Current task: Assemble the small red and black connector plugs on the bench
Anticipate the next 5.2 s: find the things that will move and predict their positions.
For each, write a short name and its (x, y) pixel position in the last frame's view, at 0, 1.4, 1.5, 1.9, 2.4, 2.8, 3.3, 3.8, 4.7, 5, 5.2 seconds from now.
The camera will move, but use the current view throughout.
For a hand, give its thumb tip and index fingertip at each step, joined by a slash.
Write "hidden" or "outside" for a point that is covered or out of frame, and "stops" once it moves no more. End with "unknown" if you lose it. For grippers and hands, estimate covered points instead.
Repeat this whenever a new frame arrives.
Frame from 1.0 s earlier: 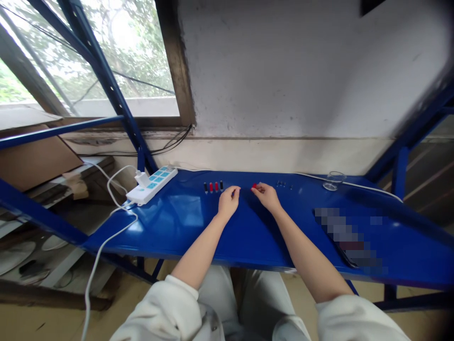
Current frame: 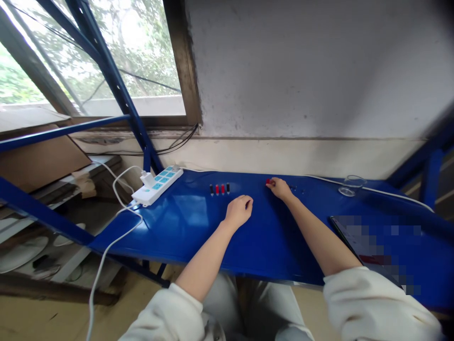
black connector plug: (228, 188) (250, 192) (250, 192) (253, 193) (249, 194) (246, 192) (240, 189) (248, 193) (261, 193) (264, 188) (266, 186)
clear plastic cap: hidden hidden hidden hidden hidden (254, 194) (251, 193) (275, 188) (273, 186) stops
left hand: (251, 201)/(254, 203) (250, 192)/(250, 189) (250, 192)/(251, 190) (247, 192)/(250, 197) (243, 187)/(245, 200) (239, 185)/(243, 197) (244, 188)/(244, 190) (252, 195)/(250, 196) (264, 197)/(262, 196) (266, 191)/(264, 191) (267, 189)/(266, 188)
right hand: (268, 185)/(269, 185) (264, 186)/(261, 199) unknown

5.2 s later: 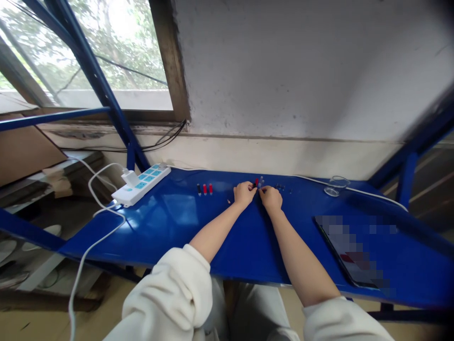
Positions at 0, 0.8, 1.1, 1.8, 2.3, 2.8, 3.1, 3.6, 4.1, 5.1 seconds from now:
red connector plug: (211, 189) (211, 189) (211, 189) hidden hidden (238, 192) (238, 192) (236, 191) (235, 193) (237, 198)
clear plastic cap: hidden hidden hidden hidden hidden hidden hidden hidden (241, 195) (262, 198)
left hand: (256, 189)/(255, 188) (257, 188)/(255, 189) (255, 189)/(252, 187) (218, 191)/(209, 177) (215, 190)/(217, 186) (235, 190)/(238, 190) (233, 188)/(237, 189) (232, 187)/(235, 188) (238, 191)/(237, 191) (241, 200)/(240, 200)
right hand: (260, 190)/(261, 191) (260, 190)/(261, 190) (260, 189)/(261, 190) (257, 195)/(259, 197) (248, 192)/(249, 197) (247, 187)/(245, 201) (245, 188)/(245, 199) (242, 194)/(241, 192) (242, 196)/(240, 194) (262, 197)/(265, 198)

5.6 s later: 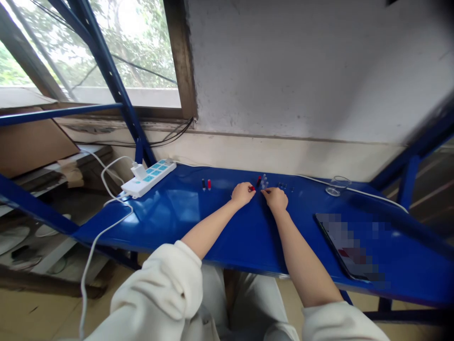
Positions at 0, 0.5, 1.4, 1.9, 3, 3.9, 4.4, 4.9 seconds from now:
red connector plug: (209, 184) (209, 184) (222, 183) (230, 183) (240, 186) (234, 187) (253, 189) (257, 187)
clear plastic cap: hidden hidden hidden hidden (244, 190) (267, 193) stops
left hand: (255, 192)/(254, 191) (257, 188)/(256, 188) (219, 186)/(210, 170) (224, 182)/(228, 181) (236, 183)/(238, 182) (239, 188)/(238, 189) (255, 194)/(254, 194) (256, 190)/(256, 190)
right hand: (263, 190)/(265, 192) (263, 190)/(264, 191) (256, 192)/(257, 197) (251, 188)/(250, 193) (245, 189)/(245, 187) (266, 197)/(266, 196) (265, 194)/(267, 195) (265, 193)/(266, 194)

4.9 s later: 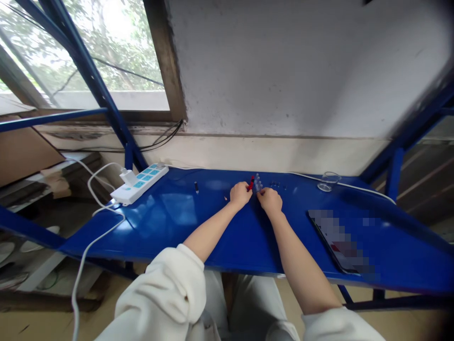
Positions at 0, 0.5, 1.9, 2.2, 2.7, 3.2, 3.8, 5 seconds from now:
black connector plug: (196, 187) (196, 187) (224, 186) (232, 191) (233, 190) (230, 190) stops
left hand: (250, 191)/(250, 190) (251, 194)/(249, 193) (218, 185)/(221, 184) (229, 190)/(232, 187) (230, 188)/(232, 188) (227, 185)/(226, 195) (224, 184)/(224, 196) (225, 185)/(227, 191)
right hand: (258, 193)/(260, 194) (258, 194)/(260, 194) (240, 189)/(239, 197) (239, 187)/(238, 197) (240, 186)/(239, 194) (238, 189)/(236, 195) stops

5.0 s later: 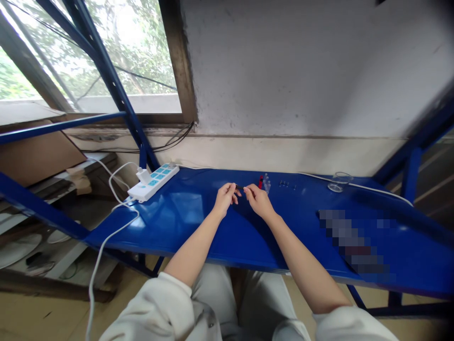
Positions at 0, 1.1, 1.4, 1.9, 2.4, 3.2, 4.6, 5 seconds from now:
black connector plug: (239, 189) (254, 193) (259, 193) (257, 194) (259, 192) (247, 190) (253, 192) (249, 195)
clear plastic cap: (245, 189) (268, 196) (267, 196) (267, 196) (268, 194) (253, 195) stops
left hand: (236, 183)/(237, 189) (258, 196)/(255, 199) (261, 194)/(259, 197) (259, 197)/(258, 191) (257, 194)/(260, 192) (243, 188)/(242, 187) (250, 197)/(255, 189) (248, 194)/(249, 193)
right hand: (246, 189)/(244, 193) (266, 197)/(269, 199) (267, 197)/(269, 199) (266, 199)/(269, 199) (266, 198)/(267, 199) (253, 200)/(255, 201) (255, 199)/(257, 200) (252, 199)/(253, 200)

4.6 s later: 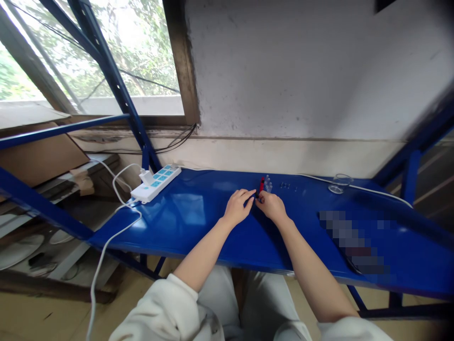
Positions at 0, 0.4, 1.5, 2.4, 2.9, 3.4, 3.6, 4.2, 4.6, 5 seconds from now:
red connector plug: (262, 189) (262, 189) (262, 189) (262, 189) (262, 189) (261, 189) (260, 189) (250, 191) (254, 193) (258, 192)
black connector plug: (255, 193) (251, 196) (225, 183) (211, 187) stops
clear plastic cap: (258, 198) (255, 198) (251, 199) (270, 189) (271, 197) (269, 195) (269, 195) (262, 194) (260, 197) hidden
left hand: (253, 198)/(257, 190) (250, 195)/(252, 194) (229, 188)/(226, 189) (214, 193)/(211, 193) (251, 199)/(251, 194) (261, 195)/(263, 187) (259, 191)/(260, 190) (247, 190)/(246, 190) (249, 192)/(249, 191) (255, 198)/(258, 188)
right hand: (257, 200)/(259, 201) (254, 200)/(255, 201) (251, 201)/(250, 198) (270, 189)/(270, 189) (272, 198)/(274, 196) (269, 197)/(270, 195) (268, 196)/(270, 195) (263, 198)/(263, 199) stops

